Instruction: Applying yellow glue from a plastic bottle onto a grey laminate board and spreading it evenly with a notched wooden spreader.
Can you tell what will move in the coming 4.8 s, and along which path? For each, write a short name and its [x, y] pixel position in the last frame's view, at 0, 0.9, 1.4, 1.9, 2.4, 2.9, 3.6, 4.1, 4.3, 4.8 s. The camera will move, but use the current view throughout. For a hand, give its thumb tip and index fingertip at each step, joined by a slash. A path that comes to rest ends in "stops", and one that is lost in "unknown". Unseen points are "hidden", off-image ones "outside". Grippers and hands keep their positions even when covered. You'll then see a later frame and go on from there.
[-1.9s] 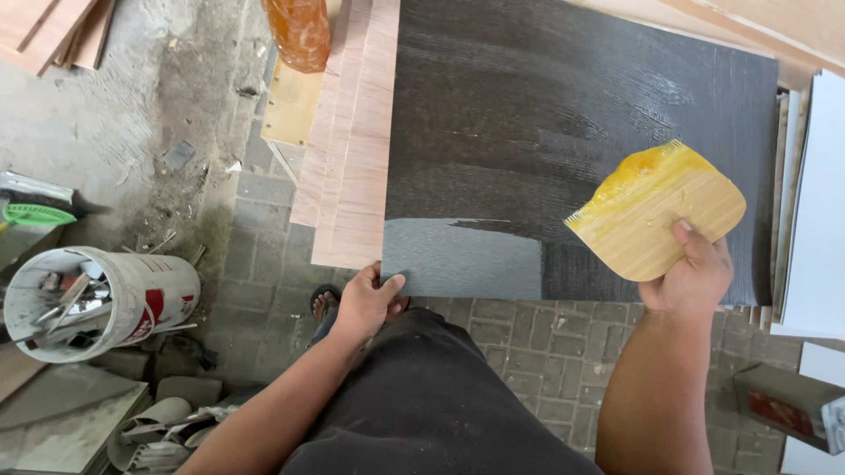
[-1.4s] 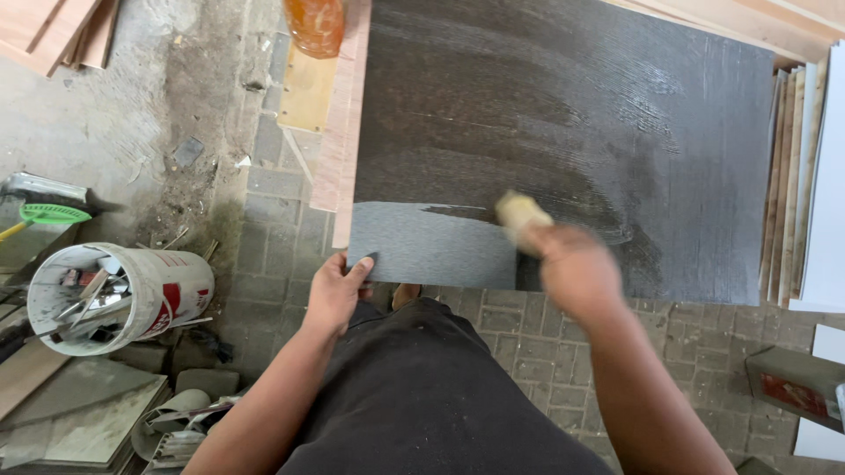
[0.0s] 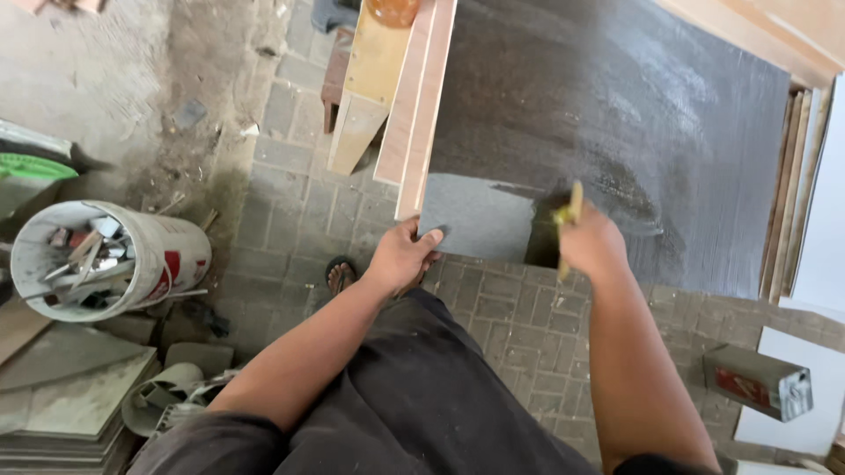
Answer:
notched wooden spreader: [570, 227] [572, 196] [519, 231] [576, 232] [553, 233] [363, 232] [745, 41] [682, 73] [648, 36] outside
dark grey laminate sheet: [607, 139] [602, 145] [618, 157] [620, 154] [612, 153] [622, 151] [687, 101] [664, 77] [636, 67] [594, 75]
left hand: [438, 231]/[437, 234] [413, 240]/[414, 230] [409, 236]/[415, 235] [411, 234]/[414, 230] [418, 238]/[420, 234] [342, 242]/[352, 239] [418, 214]/[424, 208] [414, 215]/[422, 213] [413, 213]/[415, 210] [414, 212]/[418, 208]
right hand: [562, 226]/[573, 209] [583, 231]/[590, 212] [545, 268]/[518, 232] [595, 278]/[586, 236] [545, 244]/[555, 216] [378, 235]/[389, 237] [745, 68]/[748, 67] [680, 79]/[693, 45] [654, 21]/[656, 26] outside

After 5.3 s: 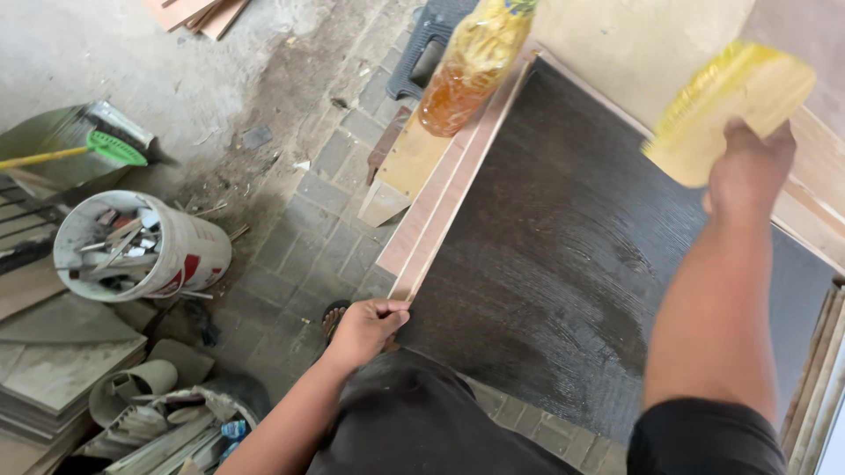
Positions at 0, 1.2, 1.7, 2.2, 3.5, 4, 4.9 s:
notched wooden spreader: [726, 112] [578, 88] [650, 40] [673, 259] outside outside outside
dark grey laminate sheet: [614, 264] [583, 245] [589, 247] [670, 282] [654, 337] [652, 352] [707, 368]
left hand: [405, 312]/[411, 308] [403, 316]/[408, 312] [403, 312]/[408, 308] [390, 311]/[395, 305] [386, 301]/[387, 290] [378, 296]/[389, 286] [639, 459]/[629, 448]
right hand: [735, 124]/[746, 95] [597, 74]/[591, 65] [669, 34]/[697, 14] [679, 286]/[672, 265] outside outside outside

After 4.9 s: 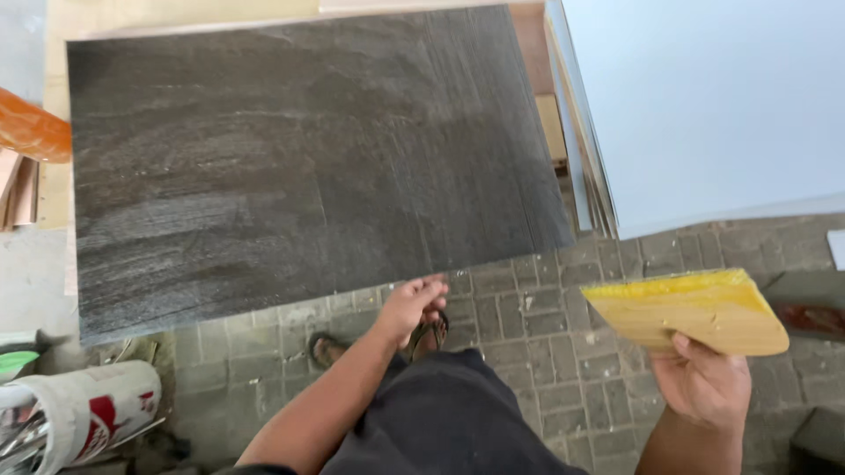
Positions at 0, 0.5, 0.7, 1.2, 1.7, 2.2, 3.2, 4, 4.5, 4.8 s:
notched wooden spreader: [687, 313] [678, 240] [641, 150] outside [456, 10] [468, 25] [549, 259] [414, 34] [444, 69] [480, 188]
dark grey laminate sheet: [314, 165] [316, 150] [300, 145] [311, 149] [316, 143] [329, 140] [319, 192] [303, 179] [311, 186] [300, 207]
left hand: [438, 285]/[442, 283] [438, 279]/[446, 284] [442, 276]/[450, 281] [448, 275]/[444, 300] [447, 276]/[439, 302] [448, 275]/[440, 305] [446, 275]/[455, 282] [457, 276]/[461, 296] [456, 277]/[465, 292] [450, 282]/[457, 285]
right hand: [680, 336]/[703, 289] [672, 264]/[692, 212] [637, 176]/[659, 125] [515, 0]/outside [501, 13]/[471, 3] [515, 23]/[482, 27] [588, 270]/[569, 268] [454, 28]/[426, 33] [489, 55]/[453, 69] [528, 195]/[496, 194]

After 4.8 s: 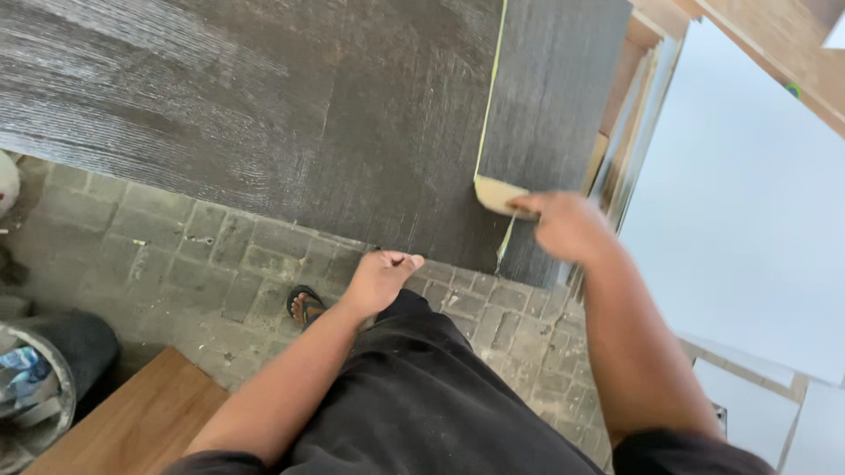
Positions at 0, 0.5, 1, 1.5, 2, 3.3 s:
notched wooden spreader: [503, 197] [544, 210] outside outside [468, 148] outside
dark grey laminate sheet: [297, 99] [283, 87] [306, 73] [311, 84] [310, 106] [529, 140]
left hand: [411, 263]/[415, 268] [395, 272]/[402, 261] [366, 245]/[373, 258] [367, 248]/[366, 266] [363, 243]/[367, 251] [677, 348]/[704, 289]
right hand: [548, 234]/[514, 211] [569, 248]/[570, 233] [557, 1]/outside outside [516, 180]/[471, 156] outside

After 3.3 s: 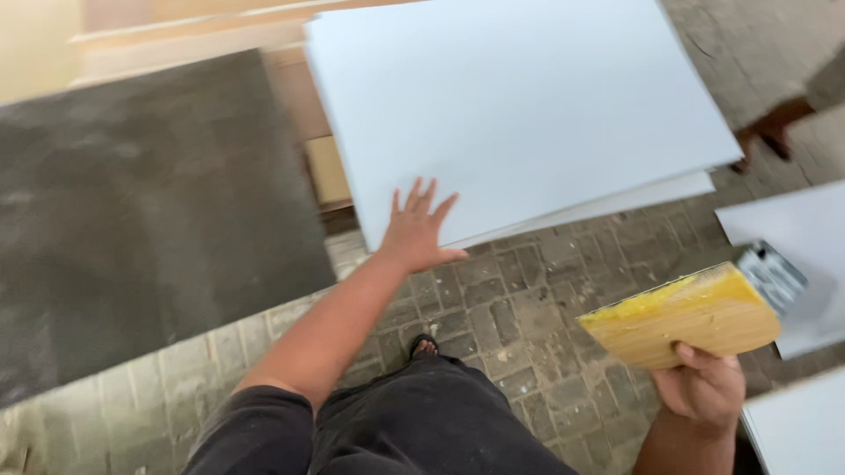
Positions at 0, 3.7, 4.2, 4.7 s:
dark grey laminate sheet: [119, 224] [76, 264] [32, 295] [63, 284]
left hand: [469, 258]/[457, 194] [221, 317]/[235, 305] [161, 330]/[181, 315] [178, 355]/[174, 341]

